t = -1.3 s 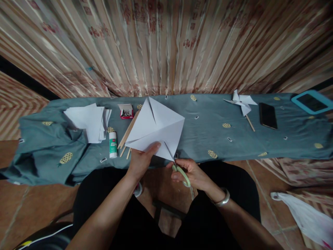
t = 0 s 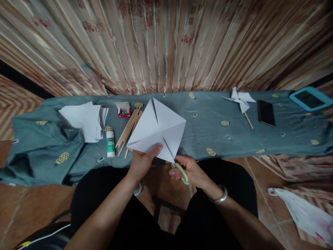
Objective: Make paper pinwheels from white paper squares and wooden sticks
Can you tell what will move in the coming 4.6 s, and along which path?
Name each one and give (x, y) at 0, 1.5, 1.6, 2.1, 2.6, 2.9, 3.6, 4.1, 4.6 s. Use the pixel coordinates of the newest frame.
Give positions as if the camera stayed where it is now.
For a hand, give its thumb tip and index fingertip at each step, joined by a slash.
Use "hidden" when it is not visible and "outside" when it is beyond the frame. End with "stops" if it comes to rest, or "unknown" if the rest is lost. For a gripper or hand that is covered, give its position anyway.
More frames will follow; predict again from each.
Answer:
white paper square with diagonal cuts: (159, 131) (161, 132) (161, 132) (161, 132) (161, 131) (143, 127) (173, 146) (161, 135) (147, 124)
green-handled scissors: (175, 164) (176, 163) (176, 163) (176, 163) (176, 163) (180, 167) (202, 141) (190, 144) (179, 163)
left hand: (162, 145)/(157, 137) (164, 146)/(159, 139) (164, 147)/(160, 139) (164, 147)/(160, 141) (163, 146)/(159, 139) (150, 140)/(142, 129) (155, 149)/(162, 151) (163, 143)/(158, 135) (152, 135)/(145, 128)
right hand: (167, 176)/(168, 168) (168, 173)/(167, 168) (167, 173)/(167, 168) (167, 174)/(167, 169) (167, 174)/(166, 168) (180, 182)/(176, 174) (189, 150)/(191, 145) (180, 149)/(180, 145) (177, 176)/(171, 171)

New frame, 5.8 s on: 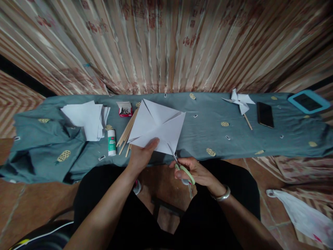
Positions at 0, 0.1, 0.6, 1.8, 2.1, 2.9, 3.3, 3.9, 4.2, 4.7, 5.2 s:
white paper square with diagonal cuts: (158, 126) (157, 126) (157, 126) (160, 128) (162, 130) (164, 132) stops
left hand: (159, 139)/(153, 130) (158, 139)/(153, 131) (158, 139)/(153, 131) (161, 141)/(156, 133) (162, 142)/(157, 135) (165, 145)/(162, 140) stops

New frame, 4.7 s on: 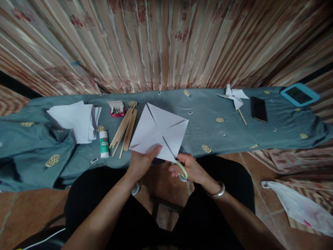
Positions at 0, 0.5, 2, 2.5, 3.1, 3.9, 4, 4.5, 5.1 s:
green-handled scissors: (176, 160) (176, 162) hidden (200, 124) stops
left hand: (160, 146)/(157, 139) (160, 145)/(157, 140) (167, 154)/(169, 144) (167, 155)/(167, 143) (167, 155)/(167, 143) (166, 156)/(165, 141) (164, 156)/(162, 141) (155, 158)/(152, 143) (150, 157)/(150, 143)

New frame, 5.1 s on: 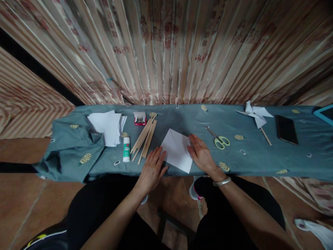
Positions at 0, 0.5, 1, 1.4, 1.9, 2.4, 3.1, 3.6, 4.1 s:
green and white glue stick: (126, 150) (126, 150) (124, 150) (156, 147) (184, 139) (186, 140) (195, 138) stops
white glue stick cap: (126, 140) (126, 140) (124, 140) (143, 143) (172, 141) (171, 146) (139, 138) (130, 141) (130, 141)
left hand: (167, 166)/(168, 153) (132, 150)/(122, 139) (127, 151)/(120, 143) (158, 151)/(152, 145) (179, 146)/(175, 140) (178, 146)/(174, 145) (145, 141)/(143, 134) (133, 142)/(133, 133) (171, 159)/(177, 148)
right hand: (189, 147)/(188, 136) (188, 145)/(187, 135) (187, 144)/(185, 135) (171, 155)/(164, 146) (194, 138)/(189, 135) (187, 140)/(182, 138) (197, 133)/(191, 136) (196, 134)/(190, 139) (189, 139)/(188, 139)

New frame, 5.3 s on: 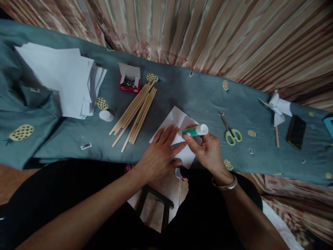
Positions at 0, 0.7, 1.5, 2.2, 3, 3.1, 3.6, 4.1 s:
green and white glue stick: (193, 131) (190, 132) (189, 137) (192, 137) (194, 133) (193, 133) (191, 131) (211, 129)
right hand: (184, 136)/(185, 130) (182, 137)/(183, 130) (182, 142)/(181, 135) (184, 142)/(184, 135) (186, 139)/(186, 132) (185, 138)/(186, 132) (183, 136)/(183, 130) (205, 131)/(199, 130)

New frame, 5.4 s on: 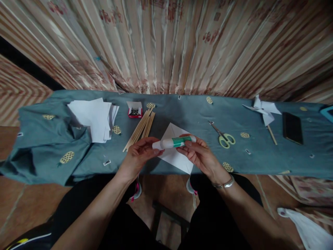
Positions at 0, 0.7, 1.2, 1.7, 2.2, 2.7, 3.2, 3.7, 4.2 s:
green and white glue stick: (178, 142) (175, 146) (169, 149) (145, 142) (126, 136) stops
white glue stick cap: (157, 145) (160, 147) (155, 152) (134, 148) (117, 145) stops
right hand: (185, 142)/(183, 137) (179, 148)/(177, 143) (174, 150)/(172, 147) (194, 148)/(190, 144) (194, 167)/(184, 154) (192, 173)/(183, 153) (189, 168)/(185, 155) (185, 158)/(185, 158) (187, 160)/(183, 156)

